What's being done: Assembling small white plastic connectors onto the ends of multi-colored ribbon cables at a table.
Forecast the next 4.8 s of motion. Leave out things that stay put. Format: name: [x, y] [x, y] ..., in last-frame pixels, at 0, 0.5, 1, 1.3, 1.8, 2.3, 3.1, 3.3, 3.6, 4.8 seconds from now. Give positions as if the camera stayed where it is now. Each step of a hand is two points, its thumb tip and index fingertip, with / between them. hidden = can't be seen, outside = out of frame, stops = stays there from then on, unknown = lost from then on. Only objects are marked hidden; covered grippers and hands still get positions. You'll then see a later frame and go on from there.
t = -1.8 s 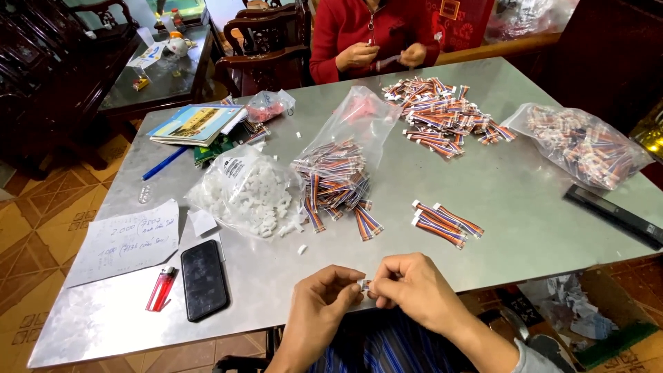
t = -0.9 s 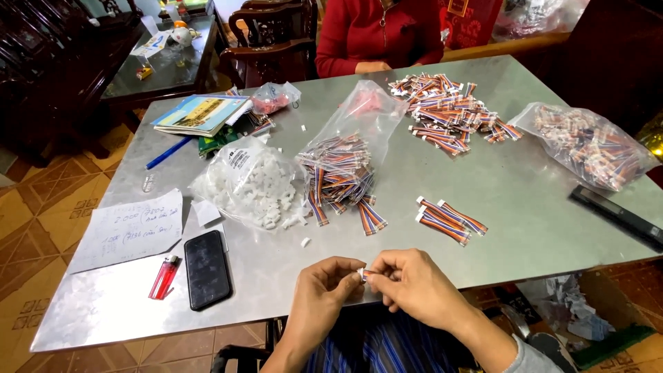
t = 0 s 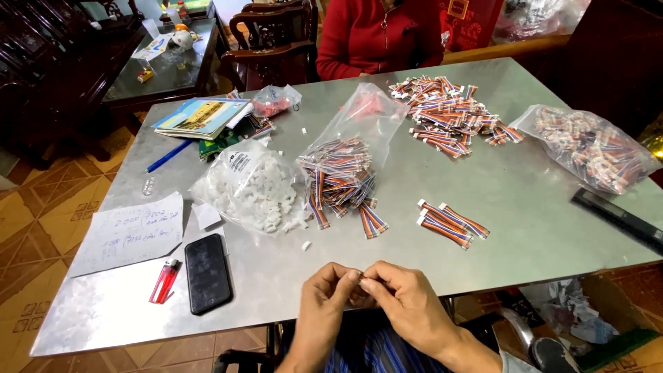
multi-colored ribbon cable: [365, 285] [366, 287] [373, 277] [427, 237] [434, 234] [436, 236] [440, 239] stops
multi-colored ribbon cable: [368, 222] [368, 222] [368, 222] [368, 222] [345, 232] [343, 230] [375, 292] [373, 309] [380, 311] [391, 273]
multi-colored ribbon cable: hidden hidden hidden [372, 216] [345, 237] stops
multi-colored ribbon cable: [376, 218] [376, 218] [376, 218] [376, 218] [354, 216] [361, 214] stops
small white plastic connector: [360, 276] [361, 279] [369, 267] [406, 229] [415, 224] stops
small white plastic connector: [306, 246] [306, 246] [306, 246] [306, 246] [306, 246] [306, 246] [306, 246] [306, 246] [306, 246] [342, 268]
left hand: [358, 272]/[362, 282] [359, 273]/[358, 285] [360, 263]/[365, 277] [398, 255]/[389, 213] [336, 264]/[344, 261] [343, 252]/[338, 241] [366, 283]/[361, 266] [367, 280]/[366, 284] [369, 281]/[368, 281] [348, 273]/[347, 262]
right hand: [361, 282]/[365, 297] [363, 279]/[366, 292] [367, 274]/[372, 288] [411, 238]/[410, 241] [422, 240]/[422, 228] [398, 246]/[394, 245] [366, 281]/[373, 290] [361, 292]/[368, 303] [366, 291]/[385, 302] [375, 270]/[380, 281]

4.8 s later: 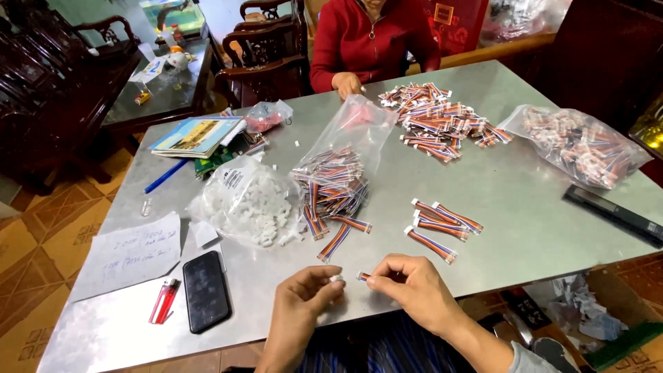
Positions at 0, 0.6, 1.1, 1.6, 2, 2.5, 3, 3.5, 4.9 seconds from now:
multi-colored ribbon cable: [383, 282] [378, 291] [378, 292] [373, 296] [371, 294] [372, 293] [360, 292] [363, 297] [368, 292]
small white plastic connector: [337, 279] [350, 283] [353, 286] [359, 293] [355, 291] [357, 290] [354, 285] [358, 291] [362, 289]
left hand: [342, 284]/[341, 272] [346, 281]/[352, 273] [350, 283]/[356, 278] [354, 295]/[361, 284] [354, 291]/[361, 287] [355, 290]/[362, 283] [351, 282]/[356, 294] [354, 283]/[356, 298] [357, 280]/[353, 298]
right hand: [368, 279]/[374, 291] [363, 288]/[362, 296] [365, 289]/[364, 299] [372, 296]/[373, 307] [362, 293]/[363, 304] [365, 297]/[367, 307] [358, 291]/[363, 306] stops

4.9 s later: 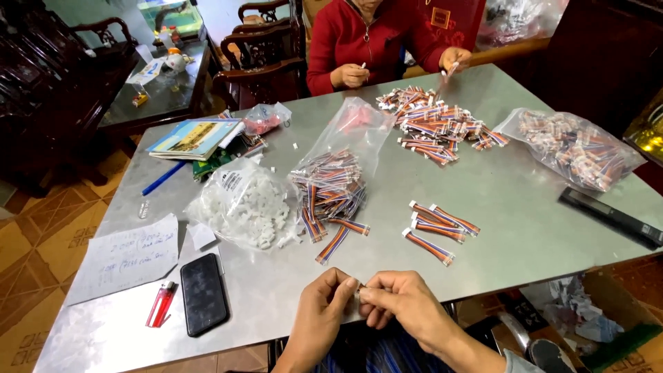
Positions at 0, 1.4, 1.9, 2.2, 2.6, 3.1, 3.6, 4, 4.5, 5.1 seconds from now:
multi-colored ribbon cable: [366, 292] [414, 243] stops
multi-colored ribbon cable: [331, 245] [357, 286] [359, 324] [368, 323] [371, 279] [378, 276] [377, 276] [376, 280] [377, 289] [377, 289]
small white plastic connector: [359, 289] [394, 225] stops
small white plastic connector: hidden hidden hidden hidden hidden hidden hidden [332, 270] [346, 281] [348, 282]
left hand: [355, 280]/[351, 298] [360, 309]/[334, 260] [351, 295]/[351, 296] [354, 293]/[350, 299] [344, 273]/[342, 269] [296, 255]/[302, 244] [305, 255]/[284, 254] [334, 272]/[332, 268] [343, 277]/[349, 272] [344, 278]/[348, 274]
right hand: [360, 291]/[363, 306] [347, 289]/[356, 301] [344, 307]/[357, 319] [347, 308]/[367, 318] [361, 281]/[358, 286] [368, 275]/[370, 286] [368, 276]/[368, 286] [363, 279]/[364, 288] [361, 286]/[359, 295] [361, 287]/[358, 295]

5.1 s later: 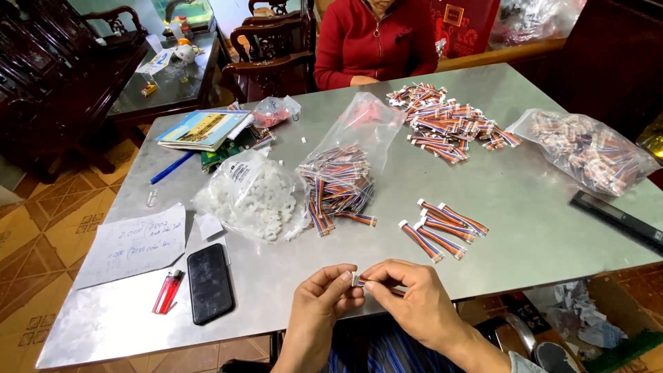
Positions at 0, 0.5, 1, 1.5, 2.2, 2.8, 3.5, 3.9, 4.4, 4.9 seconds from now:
multi-colored ribbon cable: [423, 241] [423, 241] [423, 241] [423, 241] [423, 241] [423, 241] [423, 241] [430, 231] [439, 218] [446, 224]
multi-colored ribbon cable: [384, 287] [380, 291] [378, 291] [377, 291] [373, 290] [365, 293] [367, 284] [431, 238] [444, 237] [448, 242]
multi-colored ribbon cable: [358, 218] [358, 218] [358, 218] [358, 218] [358, 218] [358, 218] [358, 218] [358, 217] [350, 251] [373, 266]
small white plastic connector: [403, 223] [403, 223] [403, 223] [403, 223] [403, 223] [403, 223] [403, 223] [403, 223] [428, 209] [425, 208]
small white plastic connector: [354, 279] [358, 286] [362, 287] [361, 287] [356, 287] [362, 285] [364, 274] [408, 232] [423, 230] [422, 231]
left hand: [351, 274]/[355, 271] [355, 286]/[360, 280] [359, 291]/[362, 282] [358, 289]/[362, 284] [355, 288]/[360, 285] [360, 283]/[362, 295] [359, 271]/[361, 288] [392, 241]/[374, 212] [339, 275]/[342, 271] [369, 282]/[347, 274]
right hand: [368, 283]/[365, 292] [370, 288]/[375, 304] [378, 294]/[376, 306] [368, 289]/[372, 302] [363, 292]/[361, 297] [363, 291]/[368, 306] [364, 280]/[372, 296] [414, 238]/[417, 243] [426, 232]/[432, 236] [364, 279]/[369, 289]

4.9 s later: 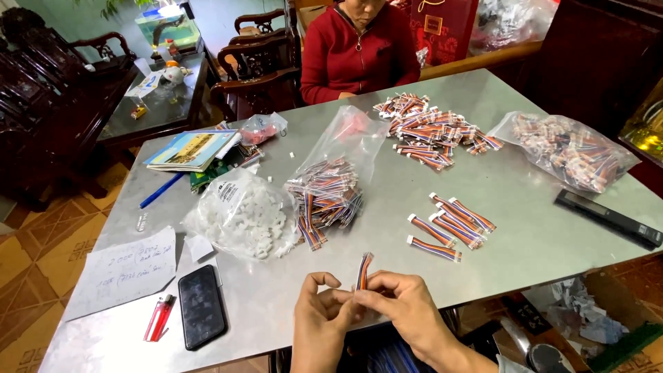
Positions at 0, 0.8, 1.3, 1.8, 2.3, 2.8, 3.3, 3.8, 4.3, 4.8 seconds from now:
multi-colored ribbon cable: [362, 280] [366, 331] [356, 298] [379, 282] [378, 284] [380, 284] [380, 284] [379, 290] [375, 298] [376, 298]
handful of white plastic connectors: hidden hidden hidden hidden [274, 227] [283, 248] [295, 267] [295, 274] stops
left hand: [360, 296]/[337, 289] [360, 303]/[356, 305] [352, 288]/[351, 295] [282, 243]/[282, 231] [291, 243]/[288, 245] [312, 263]/[313, 254] [325, 274]/[322, 269] [342, 287]/[341, 278] [343, 289]/[348, 280] [345, 290]/[348, 282]
right hand: [353, 294]/[359, 304] [350, 314]/[360, 325] [354, 299]/[351, 305] [371, 281]/[368, 289] [368, 283]/[368, 294] [368, 282]/[369, 293] [368, 282]/[370, 292] [367, 288]/[367, 298] [361, 296]/[355, 304] [360, 295]/[357, 304]

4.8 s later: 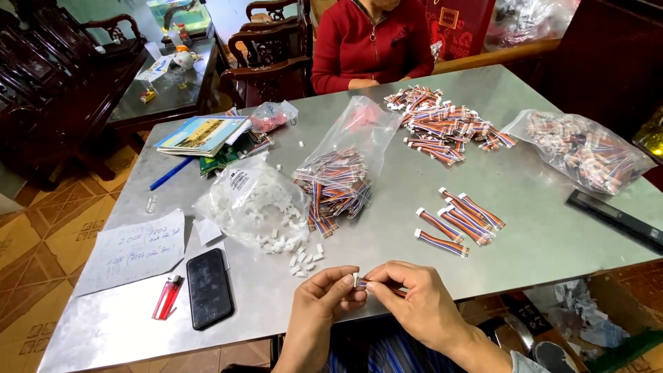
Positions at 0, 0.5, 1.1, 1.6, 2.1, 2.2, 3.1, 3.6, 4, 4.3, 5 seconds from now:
multi-colored ribbon cable: [385, 287] [380, 292] [380, 291] [378, 291] [379, 290] [378, 291] [365, 294] [366, 297] [365, 289] [378, 286] [433, 238]
small white plastic connector: [356, 279] [361, 289] [360, 289] [360, 288] [359, 288] [359, 289] [361, 286] [362, 292] [362, 280] [375, 274] [413, 231]
multi-colored ribbon cable: hidden hidden hidden hidden hidden hidden [324, 223] [324, 223] [324, 223] [324, 223] [334, 240]
multi-colored ribbon cable: hidden hidden hidden hidden hidden hidden [314, 211] [314, 211] [314, 211] [314, 211] [322, 233]
left hand: [354, 278]/[357, 271] [359, 286]/[364, 280] [358, 290]/[362, 285] [361, 289]/[365, 285] [359, 288]/[363, 286] [359, 288]/[363, 285] [355, 282]/[360, 293] [357, 285]/[359, 298] [355, 278]/[359, 290] [369, 268]/[373, 281] [358, 275]/[345, 278]
right hand: [369, 283]/[366, 292] [372, 289]/[378, 305] [370, 289]/[373, 301] [366, 290]/[372, 301] [364, 292]/[366, 300] [365, 291]/[365, 297] [360, 293]/[364, 305] [363, 291]/[367, 302] [362, 289]/[362, 298] [375, 280]/[377, 289] [418, 235]/[426, 236]

